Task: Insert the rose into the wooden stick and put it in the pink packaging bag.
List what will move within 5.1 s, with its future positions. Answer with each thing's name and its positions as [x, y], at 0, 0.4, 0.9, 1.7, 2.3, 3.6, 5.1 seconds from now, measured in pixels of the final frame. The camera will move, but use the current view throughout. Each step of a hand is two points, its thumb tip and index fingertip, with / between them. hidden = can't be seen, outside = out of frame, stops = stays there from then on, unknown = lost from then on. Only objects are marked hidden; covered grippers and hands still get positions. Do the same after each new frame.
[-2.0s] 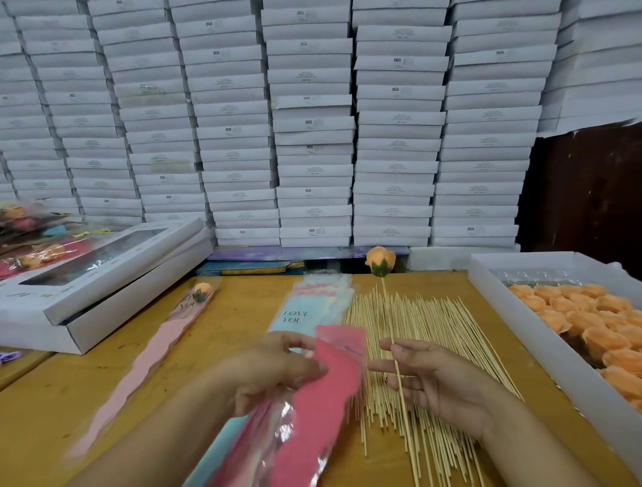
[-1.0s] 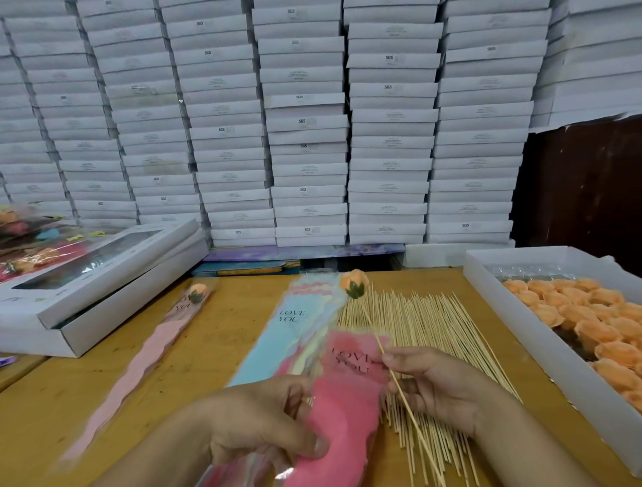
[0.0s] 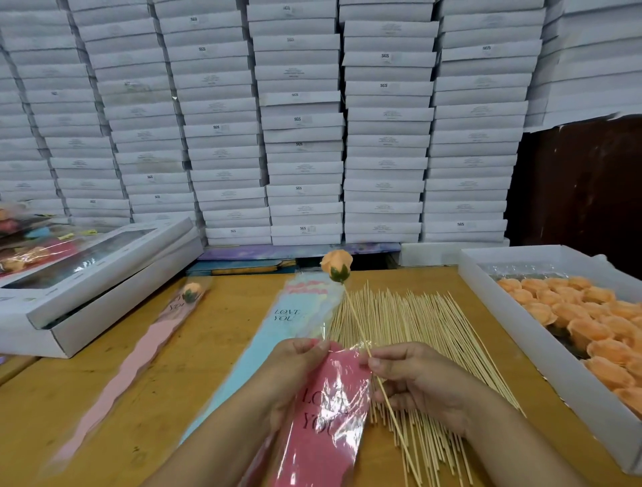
bright pink LOVE YOU packaging bag: [323, 437] [311, 441] [315, 449] [312, 451] [339, 445] [335, 445] [330, 444]
orange rose on a wooden stick: [337, 265] [355, 254] [455, 116] [416, 160] [381, 210] [365, 281] [355, 355]
left hand: [329, 345]/[343, 355] [346, 366]/[333, 347] [358, 375]/[345, 348] [352, 378]/[344, 355] [357, 373]/[351, 360] [358, 399]/[357, 365] [352, 360]/[354, 365]
right hand: [365, 369]/[356, 362] [374, 357]/[364, 349] [413, 222]/[411, 218] [387, 254]/[386, 251] [357, 295]/[358, 290] [365, 297]/[347, 305] [366, 331]/[347, 337]

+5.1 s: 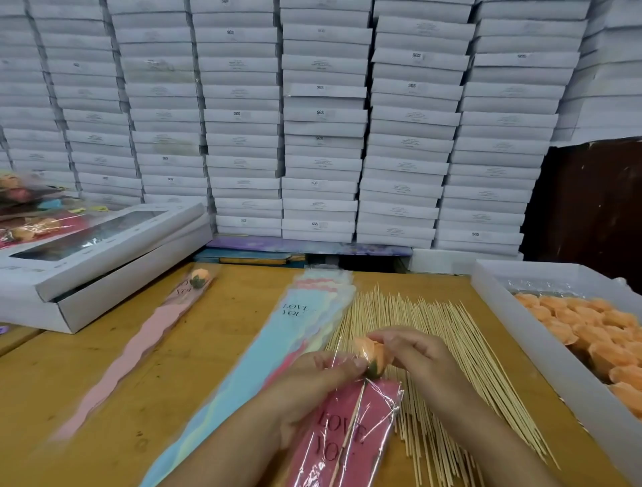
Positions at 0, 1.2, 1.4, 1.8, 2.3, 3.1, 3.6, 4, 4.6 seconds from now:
bright pink LOVE YOU packaging bag: [339, 447] [338, 449] [336, 452] [342, 437] [376, 424] [377, 393] [386, 384] [381, 378] [250, 323]
orange rose on a wooden stick: [370, 357] [353, 411] [352, 411] [350, 386] [373, 337] [404, 294] [427, 287] [423, 270] [295, 234]
left hand: [368, 363]/[368, 368] [357, 362]/[358, 354] [349, 361]/[350, 353] [334, 332]/[334, 327] [365, 347]/[354, 338] [388, 398]/[389, 389] [393, 408]/[389, 398] [375, 411]/[377, 410] [260, 312]/[266, 315]
right hand: [384, 334]/[364, 339] [372, 357]/[353, 343] [365, 372]/[354, 344] [376, 354]/[379, 317] [374, 365]/[374, 340] [393, 348]/[385, 342] [395, 346]/[389, 345] [414, 325]/[399, 330] [420, 331]/[412, 328]

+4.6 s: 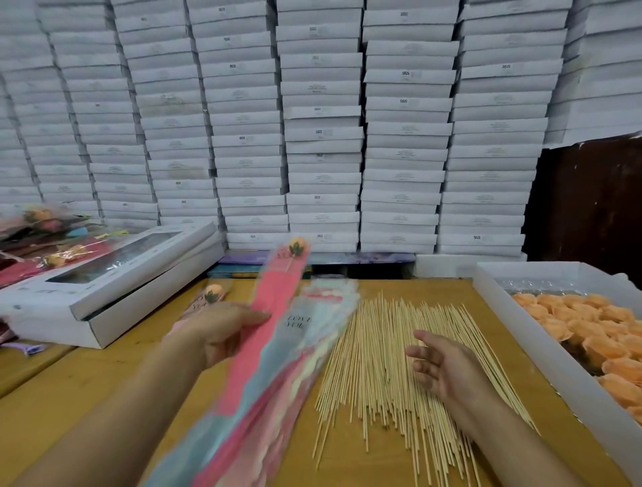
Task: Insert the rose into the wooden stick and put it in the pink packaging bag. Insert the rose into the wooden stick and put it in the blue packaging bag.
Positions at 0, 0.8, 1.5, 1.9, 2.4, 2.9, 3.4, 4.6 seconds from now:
bright pink LOVE YOU packaging bag: [259, 331] [194, 368] stops
orange rose on a wooden stick: [297, 248] [249, 299] stops
orange rose head: hidden hidden hidden [616, 386] [577, 315] [384, 371] [354, 352] [327, 332]
left hand: [268, 321]/[273, 323] [296, 377]/[273, 343] [312, 383]/[298, 352] [310, 377]/[297, 353] [306, 366]/[295, 347] [398, 401]/[398, 360] [368, 368]/[356, 352] [341, 344]/[346, 341]
right hand: [416, 333]/[410, 330] [425, 346]/[415, 332] [538, 309]/[520, 304] [609, 398]/[575, 378] [563, 318]/[560, 283] [372, 376]/[371, 309] [427, 351]/[448, 358] [451, 326]/[433, 317]

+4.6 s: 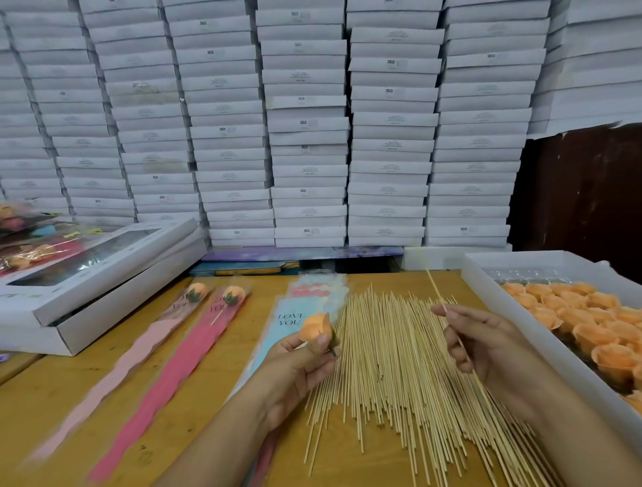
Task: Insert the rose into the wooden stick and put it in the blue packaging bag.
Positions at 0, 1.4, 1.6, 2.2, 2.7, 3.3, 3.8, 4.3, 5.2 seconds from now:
orange rose head: [317, 329] [297, 320] [296, 321] [298, 324] [294, 323] [289, 319] [291, 316] [392, 215] [404, 213]
thin wooden stick: [461, 344] [413, 367] [413, 367] [414, 376] [420, 372] [423, 371] [420, 371] [455, 347] [458, 350]
light blue LOVE YOU packaging bag: [256, 367] [256, 367] [256, 367] [256, 367] [256, 367] [256, 367] [256, 367] [256, 367] [241, 391]
left hand: [332, 342]/[337, 338] [311, 325]/[320, 321] [312, 325]/[320, 321] [313, 330]/[320, 325] [309, 328]/[314, 323] [303, 323]/[309, 319] [305, 320]/[309, 314] [265, 321]/[267, 316] [237, 337]/[233, 352]
right hand: [446, 319]/[427, 310] [407, 364]/[394, 360] [410, 365]/[396, 362] [400, 371]/[390, 364] [402, 371]/[407, 380] [399, 370]/[402, 374] [407, 364]/[405, 386] [437, 327]/[422, 323] [443, 326]/[428, 319]

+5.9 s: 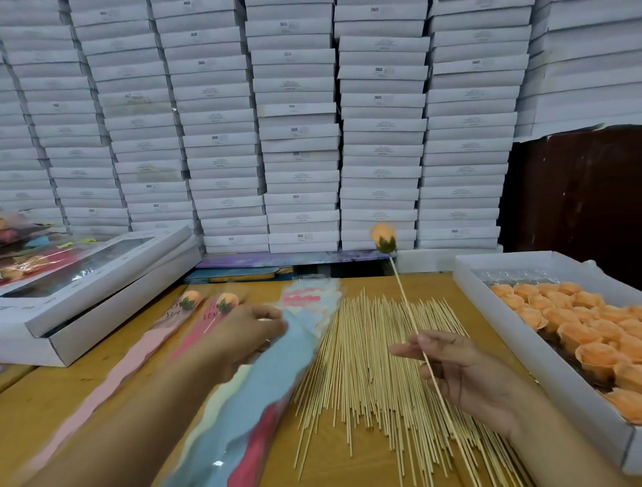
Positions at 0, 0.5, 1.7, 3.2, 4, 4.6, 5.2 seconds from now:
orange rose head: [383, 238] [368, 248] [351, 251] [458, 80] [388, 195] [397, 220] [398, 266]
thin wooden stick: [426, 359] [419, 373] [402, 373] [424, 233] [377, 317] [382, 330] [377, 382]
light blue LOVE YOU packaging bag: [251, 397] [357, 422] [357, 429] [346, 452] [367, 443] [367, 448] [362, 446]
left hand: [284, 324]/[288, 328] [361, 363]/[372, 365] [363, 342]/[369, 356] [381, 385]/[370, 360] [375, 362]/[377, 364] [382, 378]/[376, 371] [389, 389]/[387, 377]
right hand: [414, 348]/[402, 346] [403, 357]/[391, 357] [391, 369]/[379, 367] [425, 211]/[421, 210] [371, 298]/[370, 297] [391, 281]/[376, 276] [402, 289]/[382, 285]

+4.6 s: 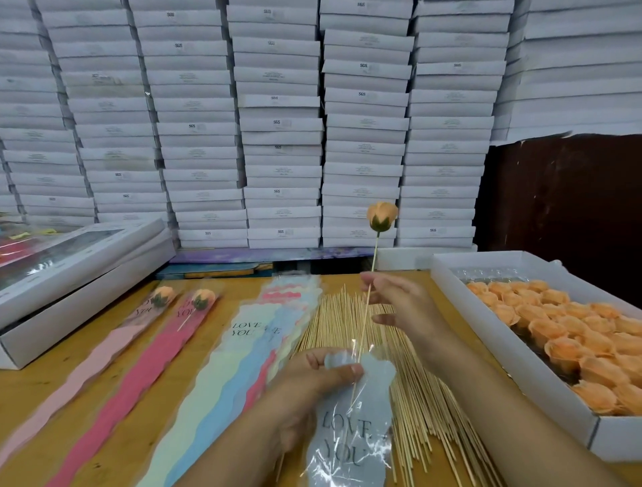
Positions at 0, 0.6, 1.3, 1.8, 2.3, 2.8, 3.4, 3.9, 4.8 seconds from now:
orange rose head: [381, 216] [381, 263] [365, 311] [372, 317] [359, 343] [355, 364] [333, 399] [333, 385] [366, 302]
thin wooden stick: [364, 326] [359, 380] [347, 415] [350, 422] [351, 430] [350, 440] [312, 459] [335, 452] [367, 334]
light blue LOVE YOU packaging bag: [349, 447] [345, 446] [341, 447] [341, 447] [342, 451] [339, 451] [313, 454] [330, 449] [362, 401]
left hand: [364, 375]/[358, 368] [371, 386]/[369, 375] [366, 375]/[365, 370] [370, 382]/[371, 377] [367, 376]/[354, 375] [353, 357]/[351, 362] [332, 341]/[351, 349] [314, 325]/[330, 324] [366, 388]/[368, 383]
right hand: [374, 277]/[360, 273] [385, 286]/[366, 282] [380, 323]/[350, 331] [376, 304]/[370, 288] [360, 335]/[354, 322] [359, 328]/[344, 343] [335, 359]/[329, 329] [353, 362]/[363, 335] [361, 346]/[356, 353]

